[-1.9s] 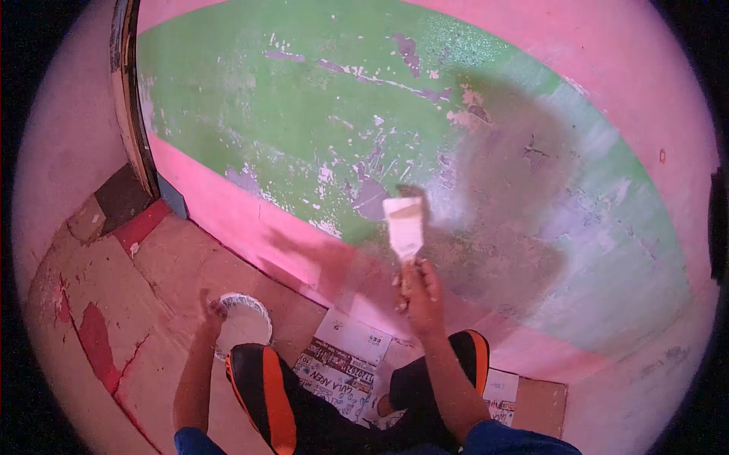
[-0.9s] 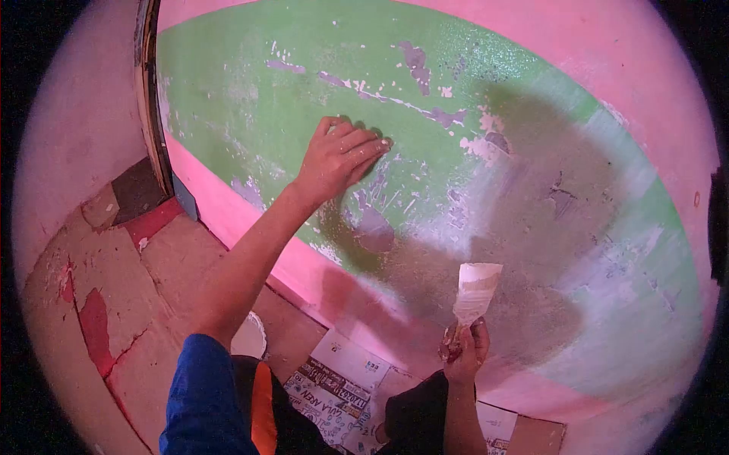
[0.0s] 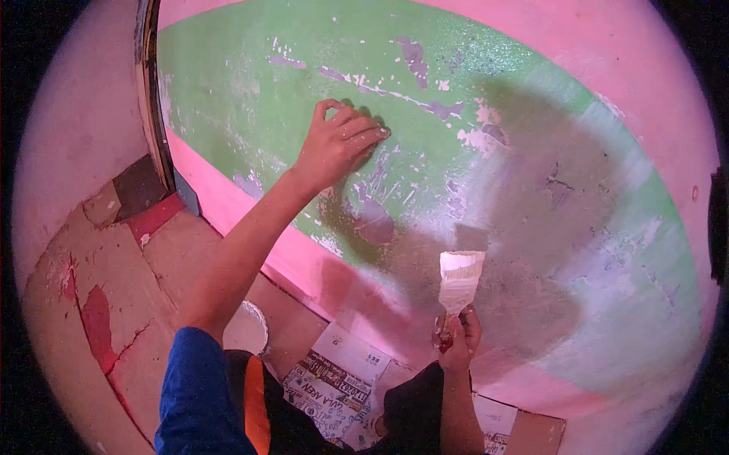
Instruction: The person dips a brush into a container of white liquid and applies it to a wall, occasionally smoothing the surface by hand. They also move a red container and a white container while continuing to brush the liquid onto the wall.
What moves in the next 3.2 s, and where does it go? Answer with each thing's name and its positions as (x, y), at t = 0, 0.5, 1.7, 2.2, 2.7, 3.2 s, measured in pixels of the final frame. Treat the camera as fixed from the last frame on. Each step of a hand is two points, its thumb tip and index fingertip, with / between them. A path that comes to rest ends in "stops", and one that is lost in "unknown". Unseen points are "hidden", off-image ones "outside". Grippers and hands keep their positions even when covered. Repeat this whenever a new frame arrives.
paintbrush with red handle: (457, 295) (451, 294) (474, 294) (486, 293) (482, 295) (476, 295)
right hand: (455, 316)/(452, 306) (450, 315)/(446, 307) (471, 315)/(466, 308) (480, 316)/(477, 307) (478, 317)/(475, 305) (475, 318)/(470, 312)

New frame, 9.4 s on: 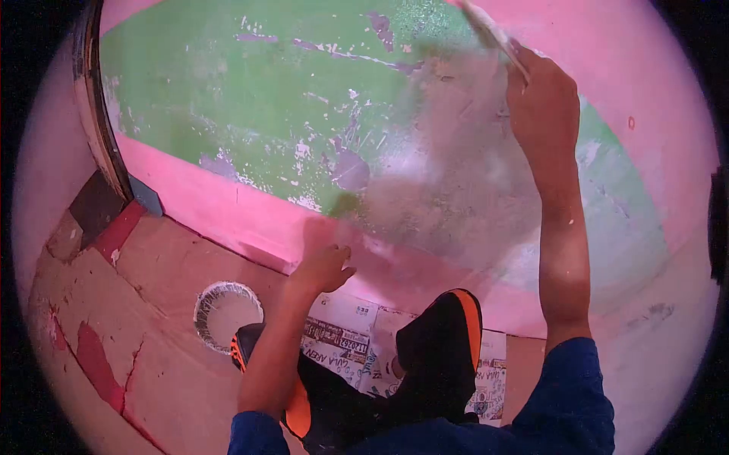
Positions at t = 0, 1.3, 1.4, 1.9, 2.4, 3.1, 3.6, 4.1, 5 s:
paintbrush with red handle: (497, 36) (475, 115) (411, 203) (390, 171) (406, 87) (292, 204) (239, 309) (267, 283) (401, 65)
left hand: (356, 270)/(348, 257) (364, 275)/(357, 261) (368, 276)/(360, 262) (362, 275)/(356, 261) (359, 277)/(353, 263) (336, 321)/(335, 306) (300, 313)/(296, 309) (306, 302)/(297, 296) (369, 292)/(362, 274)
right hand: (502, 80)/(494, 67) (481, 161)/(484, 132) (432, 215)/(430, 191) (401, 211)/(406, 180) (412, 137)/(416, 111) (317, 214)/(313, 205) (239, 314)/(242, 305) (290, 289)/(286, 290) (413, 62)/(418, 49)

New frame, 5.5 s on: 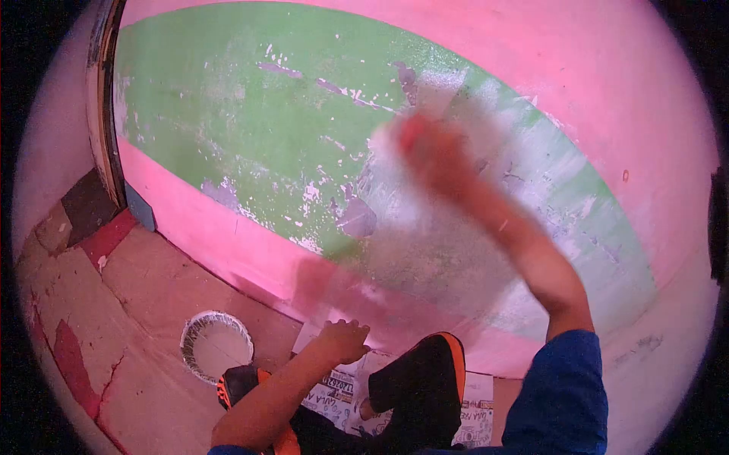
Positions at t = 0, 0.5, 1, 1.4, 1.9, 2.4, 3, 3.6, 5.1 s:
paintbrush with red handle: (395, 136) (376, 182) (370, 207) (341, 228) (405, 213) (426, 247) (464, 287) (506, 303) (464, 351)
left hand: (368, 350)/(360, 334) (358, 346)/(351, 328) (356, 345)/(349, 327) (354, 341)/(346, 324) (355, 342)/(346, 327) (355, 344)/(345, 328) (365, 343)/(358, 328) (379, 345)/(371, 330) (375, 335)/(367, 321)
right hand: (407, 148)/(402, 143) (371, 197)/(369, 188) (369, 216)/(370, 215) (331, 251)/(330, 250) (393, 244)/(389, 236) (440, 255)/(434, 248) (470, 291)/(465, 286) (502, 326)/(502, 320) (460, 358)/(463, 354)

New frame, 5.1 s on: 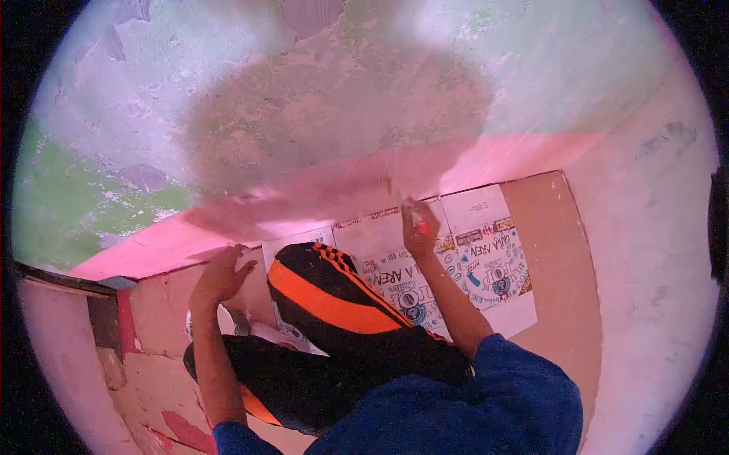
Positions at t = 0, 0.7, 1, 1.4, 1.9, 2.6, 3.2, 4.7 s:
paintbrush with red handle: (404, 199) (476, 139) (421, 199) (586, 145) (560, 248) (504, 227) (475, 201) (187, 297)
open white paint bucket: (221, 323) (221, 323) (221, 323) (221, 323) (221, 323) (221, 323) (221, 323) (236, 432)
left hand: (252, 264)/(243, 250) (265, 254)/(260, 243) (264, 254)/(258, 239) (256, 258)/(251, 241) (167, 336)/(160, 314) (175, 429)/(166, 420) (196, 429)/(194, 425) outside
right hand: (403, 211)/(405, 204) (492, 164)/(498, 156) (424, 201)/(428, 198) (598, 176)/(592, 163) (572, 261)/(566, 255) (530, 243)/(519, 233) (513, 236)/(494, 214) (191, 293)/(192, 286)

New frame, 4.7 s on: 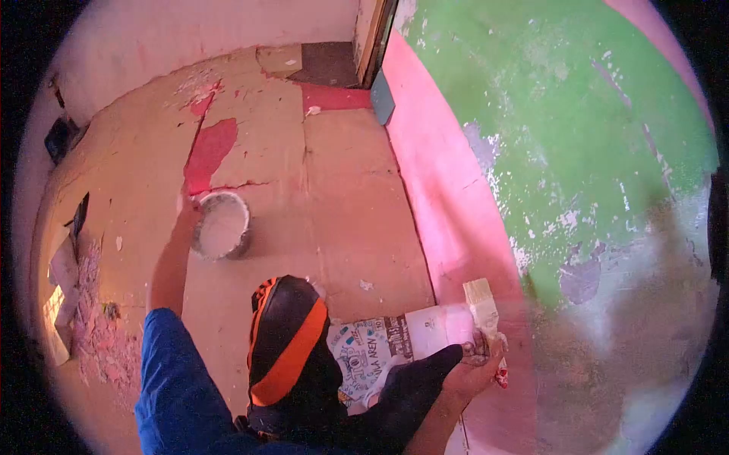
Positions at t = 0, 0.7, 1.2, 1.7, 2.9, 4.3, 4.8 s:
paintbrush with red handle: (486, 322) (488, 331) (487, 315) (462, 293) outside hidden hidden
printed flattened cardboard sheet: (382, 355) (382, 355) (363, 379) (361, 375) (377, 412) (425, 451) (439, 419)
blue tub with red lid: hidden hidden (334, 393) (334, 393) (305, 427) outside (405, 435)
left hand: (187, 185)/(195, 190) (223, 206)/(225, 203) (362, 341)/(358, 326) (353, 336)/(356, 319) (301, 299)/(302, 290) (339, 444)/(359, 442) (357, 432)/(358, 413)
right hand: (502, 342)/(497, 331) (503, 354)/(498, 341) (500, 346)/(500, 333) (482, 300)/(477, 300) unknown

